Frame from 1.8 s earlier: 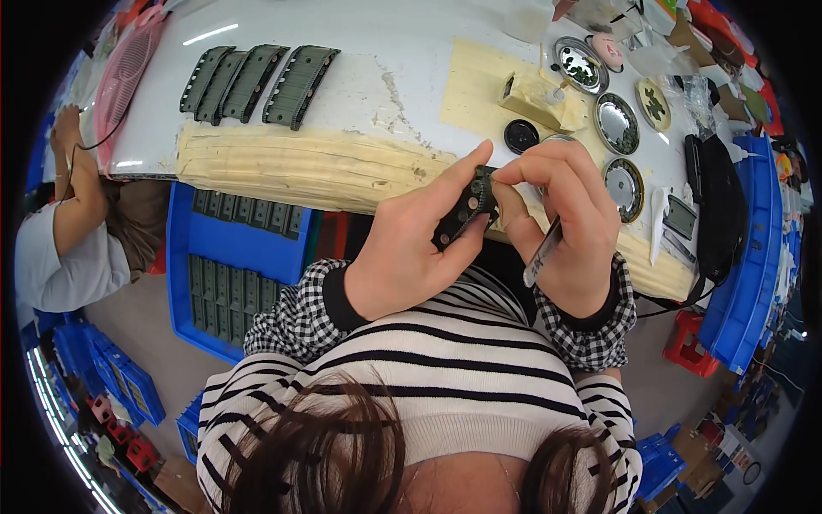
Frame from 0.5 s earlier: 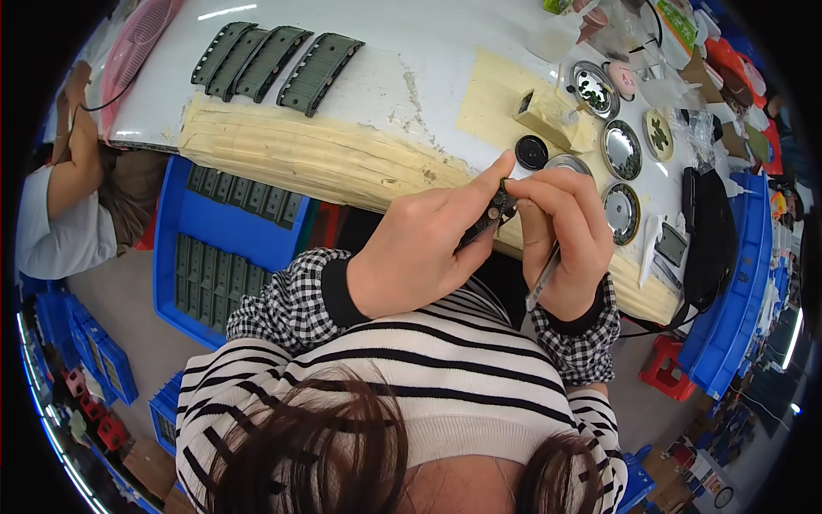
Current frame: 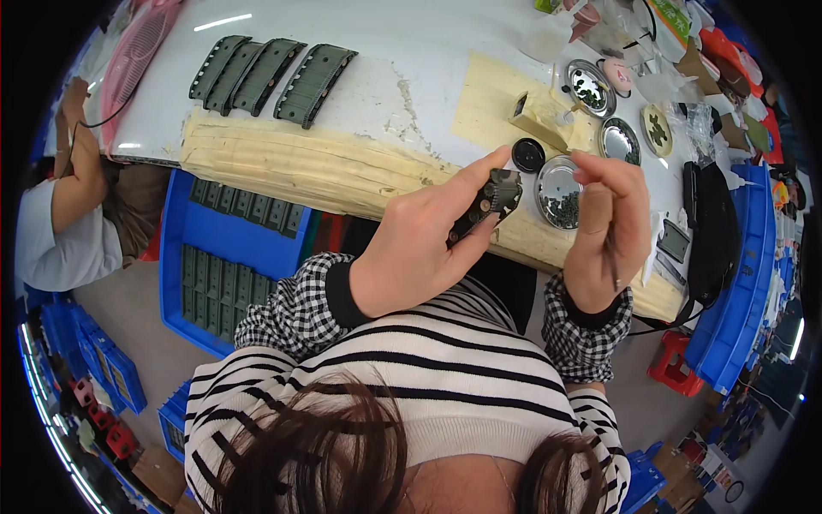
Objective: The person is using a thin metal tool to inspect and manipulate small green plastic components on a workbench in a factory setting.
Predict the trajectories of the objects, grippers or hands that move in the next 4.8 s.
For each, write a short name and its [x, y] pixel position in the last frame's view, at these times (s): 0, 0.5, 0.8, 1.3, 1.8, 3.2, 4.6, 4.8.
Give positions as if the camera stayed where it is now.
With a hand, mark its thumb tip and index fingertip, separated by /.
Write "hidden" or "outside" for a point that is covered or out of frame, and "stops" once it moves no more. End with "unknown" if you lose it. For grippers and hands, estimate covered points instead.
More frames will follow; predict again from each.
green plastic toy tank hull: [488, 204] [475, 213] [476, 225] [476, 229] [478, 201] [493, 200] [470, 208] [472, 205]
metal tweezers: [613, 257] [600, 139] [638, 230] [621, 218] [616, 161] [602, 158] [580, 260] [613, 277]
thin glue applicator stick: [573, 109] [571, 103] [570, 156] [548, 162] [577, 113] [578, 110] [571, 107] [571, 107]
left hand: [480, 217]/[501, 150] [464, 166]/[496, 156] [464, 172]/[510, 168] [464, 176]/[512, 173] [432, 140]/[485, 134] [452, 194]/[499, 165] [436, 181]/[504, 177] [483, 237]/[498, 172]
right hand: [577, 176]/[578, 153] [584, 131]/[583, 100] [597, 160]/[591, 142] [582, 161]/[564, 147] [596, 118]/[596, 110] [588, 122]/[592, 108] [514, 223]/[537, 161] [624, 273]/[568, 187]

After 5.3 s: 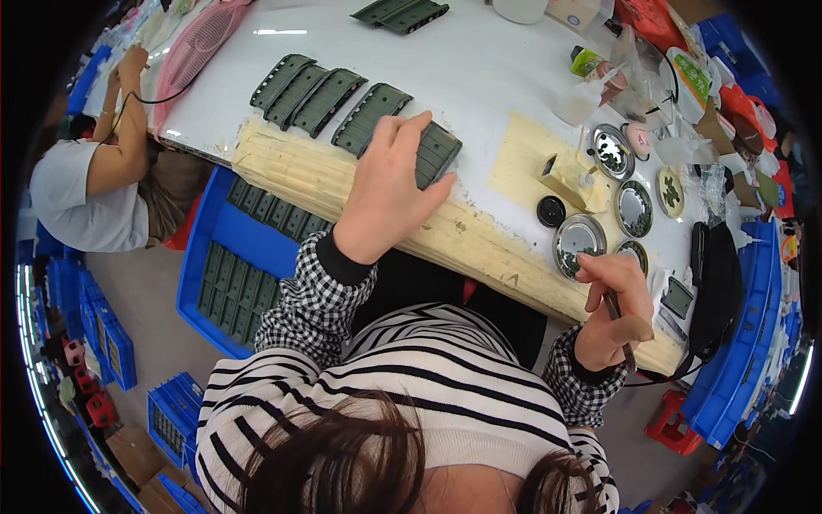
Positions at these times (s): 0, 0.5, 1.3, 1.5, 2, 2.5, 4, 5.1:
green plastic toy tank hull: [430, 152] [398, 124] stops
green plastic toy tank hull: [416, 15] [416, 15] [476, 124] [490, 211] [509, 245] [519, 280] [503, 239] [481, 223]
metal tweezers: [616, 317] [616, 313] [612, 291] [616, 282] [624, 291] [595, 277] [615, 252] [603, 295]
left hand: [446, 179]/[427, 117] [404, 79]/[384, 63] [443, 112]/[479, 103] [479, 197]/[494, 172] [501, 224]/[519, 240] [512, 234]/[512, 278] [507, 250]/[482, 160] [486, 213]/[492, 187]
right hand: [652, 330]/[580, 257] [670, 361]/[600, 265] [593, 268]/[601, 250] [592, 259]/[592, 252] [610, 270]/[591, 257] [577, 265]/[555, 258] [597, 229]/[580, 221] [585, 277]/[555, 260]

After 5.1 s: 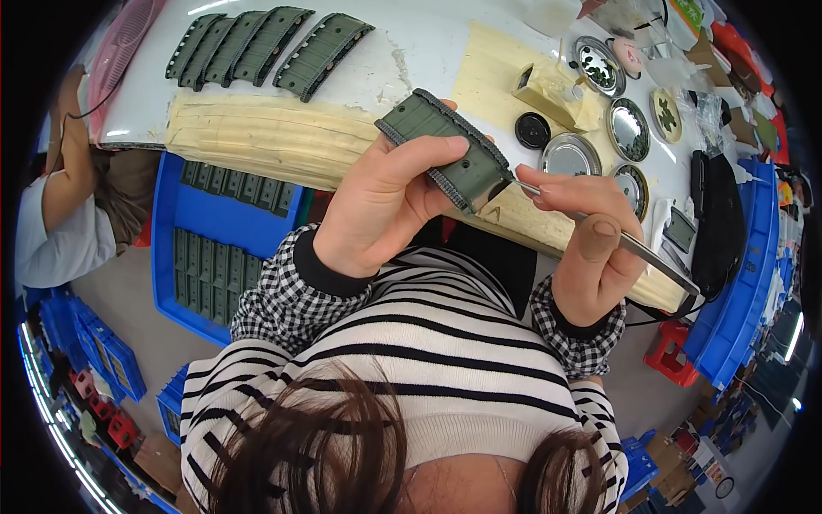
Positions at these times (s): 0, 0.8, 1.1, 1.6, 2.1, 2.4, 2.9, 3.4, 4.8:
green plastic toy tank hull: [444, 150] [443, 152] [439, 151] [438, 150] [431, 151] [425, 153] [423, 152] [425, 153] [490, 203]
metal tweezers: [611, 234] [599, 238] [592, 244] [581, 254] [567, 264] [561, 262] [560, 261] [561, 264] [636, 240]
left hand: [450, 138]/[456, 108] [450, 138]/[456, 111] [448, 138]/[451, 111] [441, 138]/[448, 108] [435, 141]/[436, 106] [429, 143]/[420, 106] [425, 142]/[419, 107] [427, 147]/[430, 109] [491, 177]/[495, 205]
right hand: [587, 211]/[546, 190] [561, 208]/[536, 190] [547, 208]/[529, 189] [543, 229]/[529, 199] [524, 225]/[521, 193] [526, 221]/[516, 188] [517, 223]/[514, 190] [515, 226]/[514, 191] [609, 212]/[590, 198]

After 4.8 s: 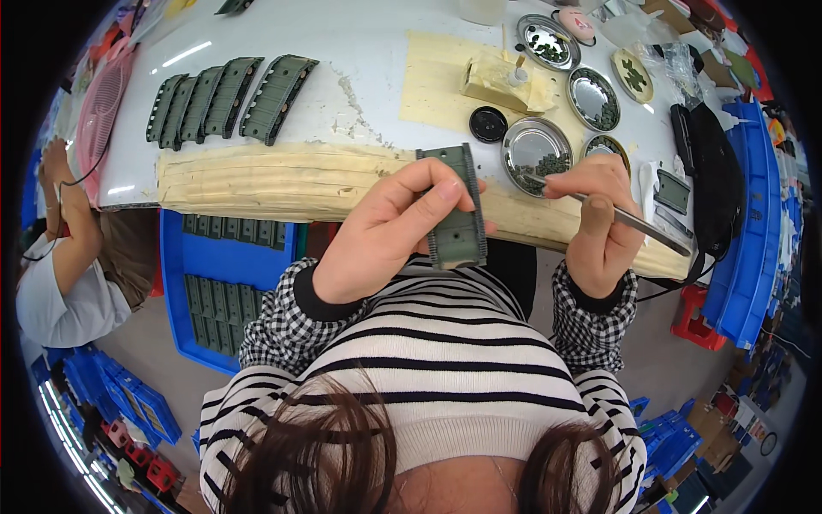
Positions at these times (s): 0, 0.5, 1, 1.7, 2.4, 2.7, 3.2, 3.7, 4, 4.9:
green plastic toy tank hull: [452, 207] [461, 210] [457, 209] [456, 209] [422, 163] [417, 150] [423, 147] [422, 149] [420, 150] [433, 156]
metal tweezers: [611, 213] [544, 252] [524, 286] [520, 285] [565, 147] [606, 206] [549, 234] [544, 235] [534, 249] [603, 219]
left hand: [446, 182]/[459, 208] [448, 163]/[473, 202] [438, 160]/[471, 199] [441, 166]/[472, 200] [410, 167]/[412, 103] [396, 149]/[405, 95] [402, 145]/[409, 95] [400, 147]/[407, 98] [399, 150]/[404, 97] [397, 148]/[427, 105]
right hand: [575, 191]/[555, 181] [496, 255]/[493, 212] [486, 251]/[474, 215] [484, 246]/[474, 216] [525, 128]/[508, 125] [571, 172]/[523, 158] [502, 214]/[473, 193] [492, 217]/[471, 193] [479, 232]/[468, 199] [562, 209]/[544, 168]

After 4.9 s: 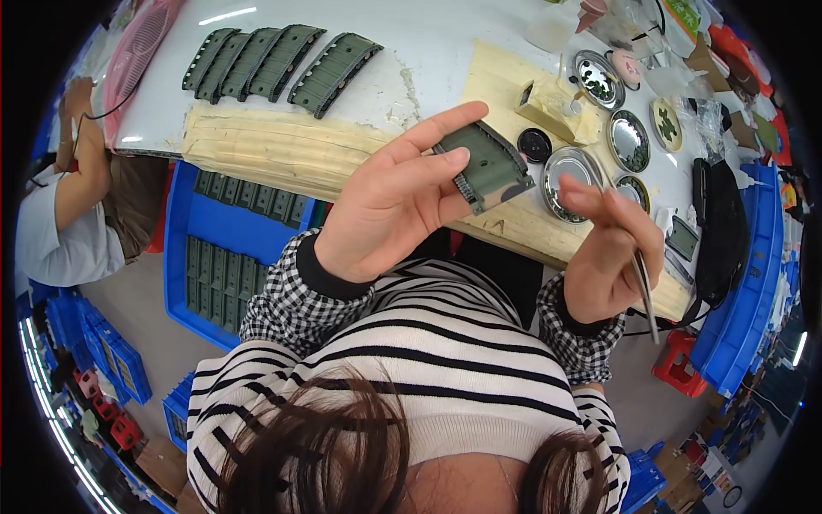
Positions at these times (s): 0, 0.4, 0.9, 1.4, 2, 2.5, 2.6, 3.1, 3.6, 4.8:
green plastic toy tank hull: [485, 163] [512, 182] [511, 176] [508, 186] [477, 184] [486, 188] [487, 190] [487, 195] [481, 190] [475, 193]
metal tweezers: [635, 251] [570, 213] [575, 213] [576, 218] [598, 268] [600, 296] [598, 293] [599, 299] [616, 301] [597, 305]
left hand: [459, 148]/[485, 114] [465, 138]/[514, 158] [476, 139]/[500, 190] [475, 156]/[499, 187] [457, 190]/[492, 156] [458, 194]/[492, 164] [456, 195]/[491, 166] [457, 200]/[491, 175] [469, 200]/[482, 177] [464, 204]/[489, 180]
right hand: [601, 236]/[591, 196] [530, 192]/[539, 154] [533, 186]/[549, 155] [530, 193]/[548, 163] [542, 255]/[587, 198] [539, 272]/[566, 227] [538, 269]/[562, 226] [534, 265]/[560, 230] [539, 280]/[579, 230] [526, 275]/[565, 234]

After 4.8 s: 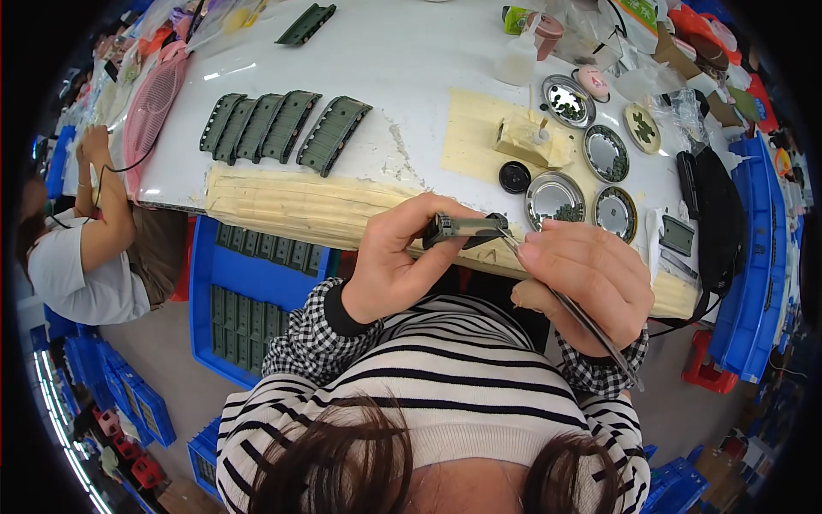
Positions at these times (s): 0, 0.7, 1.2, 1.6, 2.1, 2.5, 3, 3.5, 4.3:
green plastic toy tank hull: [462, 229] [462, 231] [431, 236] [447, 250] [449, 228] [460, 228] [468, 231] [468, 238] [472, 243]
metal tweezers: [574, 308] [572, 311] [686, 211] [628, 165] [625, 186] [622, 210] [614, 249] [593, 264] [520, 307]
left hand: [455, 239]/[473, 215] [454, 237]/[470, 219] [424, 221]/[453, 198] [453, 240]/[470, 183] [492, 269]/[456, 191] [466, 236]/[454, 197] [471, 242]/[460, 194] [475, 253]/[467, 193] [480, 258]/[471, 206]
right hand: [509, 292]/[532, 251] [513, 285]/[528, 251] [654, 179]/[634, 177] [603, 162]/[604, 157] [600, 157]/[609, 157] [623, 148]/[628, 147] [560, 231]/[556, 213] [526, 242]/[525, 217] [525, 245]/[514, 211]

